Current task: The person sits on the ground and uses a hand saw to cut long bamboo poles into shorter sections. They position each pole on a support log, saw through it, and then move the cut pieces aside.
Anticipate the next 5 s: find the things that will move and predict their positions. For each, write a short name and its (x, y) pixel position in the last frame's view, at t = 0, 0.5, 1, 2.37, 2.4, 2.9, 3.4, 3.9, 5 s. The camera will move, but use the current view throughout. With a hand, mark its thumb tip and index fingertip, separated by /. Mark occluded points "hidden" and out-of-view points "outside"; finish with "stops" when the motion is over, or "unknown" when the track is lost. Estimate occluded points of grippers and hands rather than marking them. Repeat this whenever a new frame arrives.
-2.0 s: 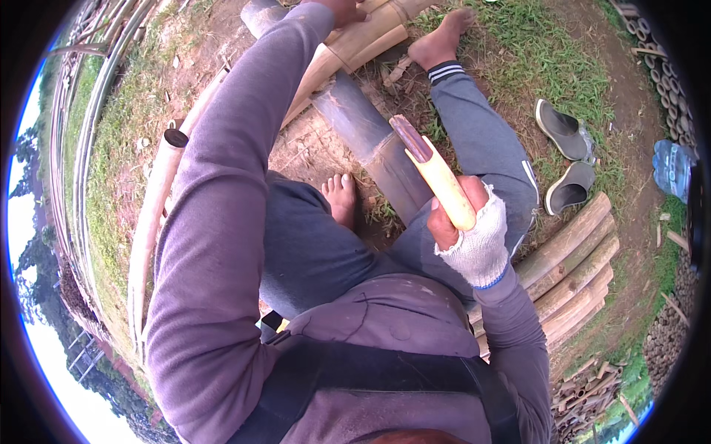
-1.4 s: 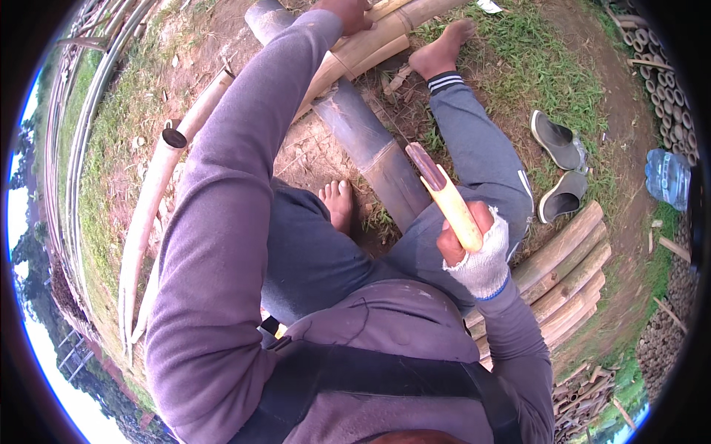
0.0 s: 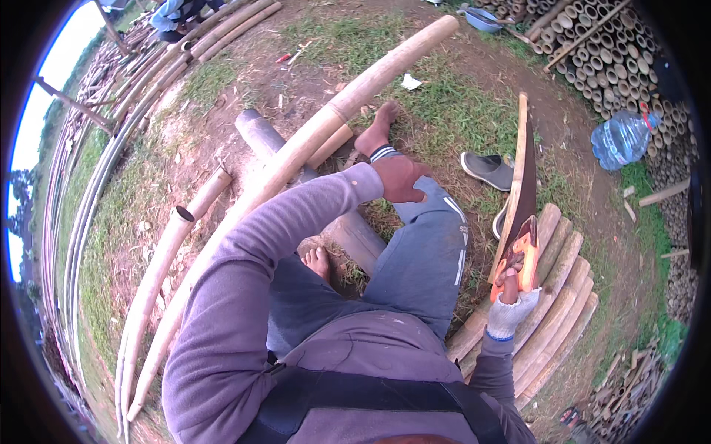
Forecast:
hand saw with orange handle: (526, 211) (399, 136) (377, 154) (363, 163) (365, 162) (368, 163) (367, 162) (369, 160) (375, 160)
left hand: (420, 199)/(425, 172) (281, 193)/(276, 184) (278, 193)/(275, 173) (246, 201)/(244, 184) (247, 200)/(245, 183) (252, 199)/(248, 182) (245, 205)/(242, 189) (244, 207)/(240, 192) (255, 206)/(248, 189)
right hand: (512, 270)/(515, 266) (404, 196)/(413, 184) (399, 216)/(399, 208) (375, 233)/(378, 224) (376, 233)/(378, 224) (380, 230)/(382, 222) (383, 231)/(382, 223) (385, 232)/(386, 225) (391, 228)/(396, 218)

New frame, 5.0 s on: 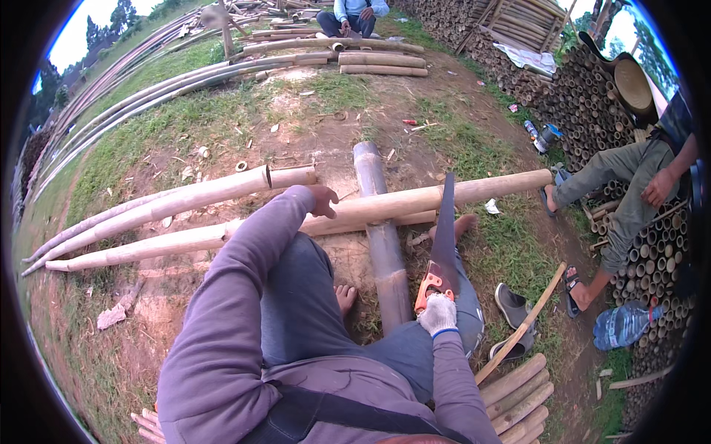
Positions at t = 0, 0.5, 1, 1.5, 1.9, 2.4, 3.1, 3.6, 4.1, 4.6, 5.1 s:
hand saw with orange handle: (443, 250) (443, 251) (444, 252) (444, 251) (445, 250) (444, 252) (448, 248) (423, 250) (362, 246) stops
long tan bamboo pole: (320, 220) (320, 220) (320, 220) (320, 220) (320, 220) (320, 220) (329, 220) (292, 223) stops
left hand: (334, 219)/(335, 202) (334, 219)/(335, 202) (334, 220)/(333, 202) (334, 220)/(334, 202) (334, 219)/(335, 201) (328, 212)/(327, 194) (319, 237)/(316, 212) (282, 241)/(281, 217) (283, 243)/(281, 216) stops
right hand: (421, 308)/(429, 303) (419, 308)/(430, 303) (421, 309)/(431, 300) (423, 310)/(432, 297) (422, 308)/(431, 299) (422, 311)/(429, 304) (429, 302)/(436, 298) (412, 302)/(420, 297) (372, 296)/(376, 284) (373, 292)/(379, 289) (380, 287)/(386, 277)

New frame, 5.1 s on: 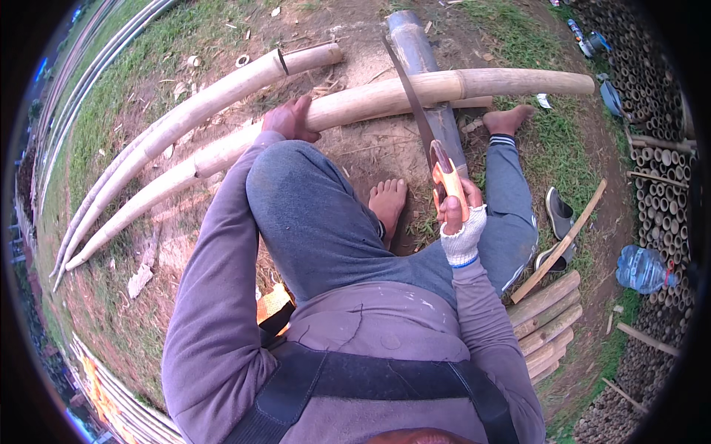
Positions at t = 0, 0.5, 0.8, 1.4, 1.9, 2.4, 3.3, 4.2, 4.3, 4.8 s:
hand saw with orange handle: (427, 133) (427, 132) (427, 129) (427, 120) (420, 99) (418, 90) (411, 94) (429, 129) (412, 75) (425, 107)
right hand: (454, 194)/(455, 179) (453, 194)/(454, 180) (454, 189)/(455, 177) (453, 176)/(456, 165) (442, 136)/(445, 136) (434, 125)/(445, 120) (427, 136)/(437, 136) (445, 186)/(450, 188) (424, 110)/(436, 114) (439, 159)/(447, 159)

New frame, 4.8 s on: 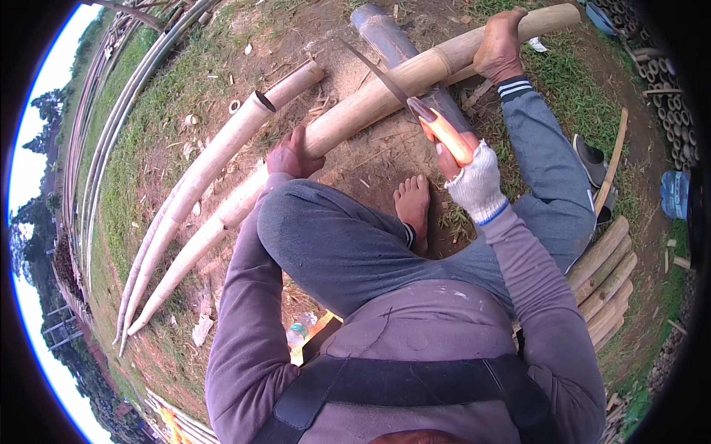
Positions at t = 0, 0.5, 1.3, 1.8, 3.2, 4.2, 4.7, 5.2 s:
hand saw with orange handle: (407, 100) (445, 139) (398, 86) (382, 75) (453, 173) (422, 132) (399, 95) (376, 66)
right hand: (439, 148)/(448, 145) (477, 200)/(480, 193) (419, 124)/(436, 125) (401, 103)/(419, 104) (485, 241)/(489, 232) (448, 189)/(457, 182) (418, 133)/(434, 132) (390, 95)/(409, 94)

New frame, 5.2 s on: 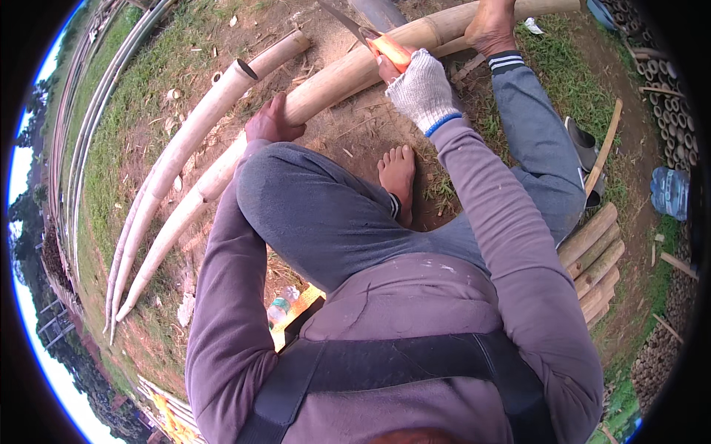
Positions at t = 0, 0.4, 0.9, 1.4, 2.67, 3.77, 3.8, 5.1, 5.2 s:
hand saw with orange handle: (364, 33) (402, 90) (432, 132) (449, 152) (388, 69) (471, 137) (468, 138) (374, 44) (369, 46)
right hand: (377, 62)/(397, 63) (430, 144)/(440, 140) (460, 196)/(465, 188) (471, 216)/(478, 205) (414, 113)/(428, 112) (481, 214)/(493, 216) (487, 209)/(499, 212) (396, 74)/(408, 75) (398, 77)/(409, 77)

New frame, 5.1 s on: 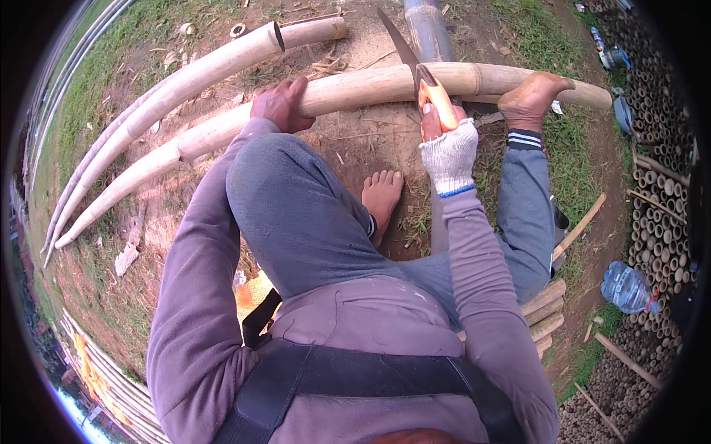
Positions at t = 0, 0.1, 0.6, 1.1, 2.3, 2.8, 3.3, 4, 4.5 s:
hand saw with orange handle: (416, 69) (412, 69) (413, 69) (415, 82) (414, 77) (418, 78) (418, 100) (408, 74) (410, 76)
right hand: (425, 107)/(433, 112) (427, 112)/(434, 115) (425, 92)/(431, 99) (430, 116)/(436, 121) (421, 106)/(430, 109) (428, 110)/(434, 116) (429, 145)/(440, 149) (409, 107)/(423, 106) (407, 106)/(422, 105)

